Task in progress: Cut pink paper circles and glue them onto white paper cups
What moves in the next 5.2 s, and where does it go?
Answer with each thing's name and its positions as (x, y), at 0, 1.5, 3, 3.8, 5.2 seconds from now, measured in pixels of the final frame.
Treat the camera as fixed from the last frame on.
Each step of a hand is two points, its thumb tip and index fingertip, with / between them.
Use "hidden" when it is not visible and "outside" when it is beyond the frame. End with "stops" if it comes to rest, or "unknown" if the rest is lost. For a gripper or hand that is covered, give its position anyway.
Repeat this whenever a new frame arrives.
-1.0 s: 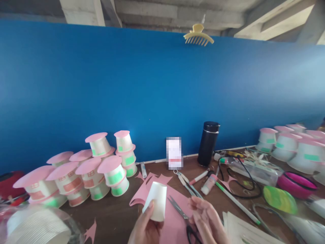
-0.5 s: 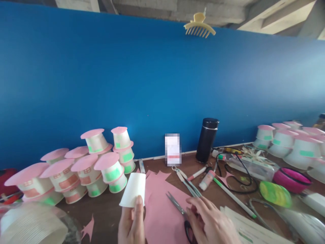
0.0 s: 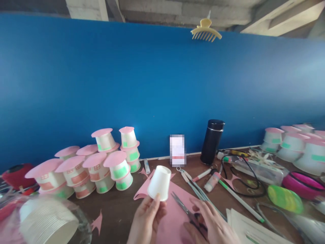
white paper cup: (159, 183) (168, 213) (156, 194) (163, 198) (173, 211)
black-handled scissors: (191, 216) (193, 219) (210, 207) stops
large pink paper sheet: (174, 213) (174, 213) (174, 213) (174, 221) (176, 204)
left hand: (161, 197)/(160, 198) (173, 221)/(170, 192) (157, 198)/(147, 178) (164, 206)/(154, 182) (176, 220)/(168, 191)
right hand: (190, 221)/(190, 198) (206, 228)/(201, 226) (196, 233)/(184, 231) (199, 230)/(187, 227) (204, 228)/(189, 223)

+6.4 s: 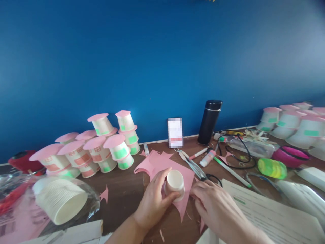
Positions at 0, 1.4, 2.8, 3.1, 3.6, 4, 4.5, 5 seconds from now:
white marker with pink end: (199, 153) (194, 155) (180, 192) (180, 193) (203, 156) (212, 172) (217, 161) (216, 168)
left hand: (178, 192)/(171, 169) (177, 192)/(171, 170) (171, 197)/(173, 192) (164, 193)/(166, 190) (146, 171)/(147, 174) (148, 172)/(147, 170) (178, 194)/(177, 171) (177, 191)/(177, 172)
right hand: (201, 197)/(191, 200) (195, 155)/(195, 153) (189, 197)/(182, 199) (196, 189)/(187, 193) (206, 163)/(194, 157) (208, 159)/(195, 154) (203, 160)/(195, 158) (199, 165)/(190, 161)

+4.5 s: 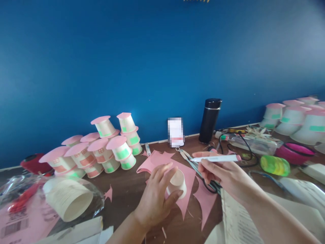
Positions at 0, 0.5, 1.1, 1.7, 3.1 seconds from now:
white marker with pink end: (216, 159) (214, 166) (204, 160) (201, 206) (197, 204)
right hand: (202, 159)/(195, 157) (198, 164)/(190, 160) (190, 160)/(185, 155) (187, 205)/(183, 209) (183, 201)/(186, 209)

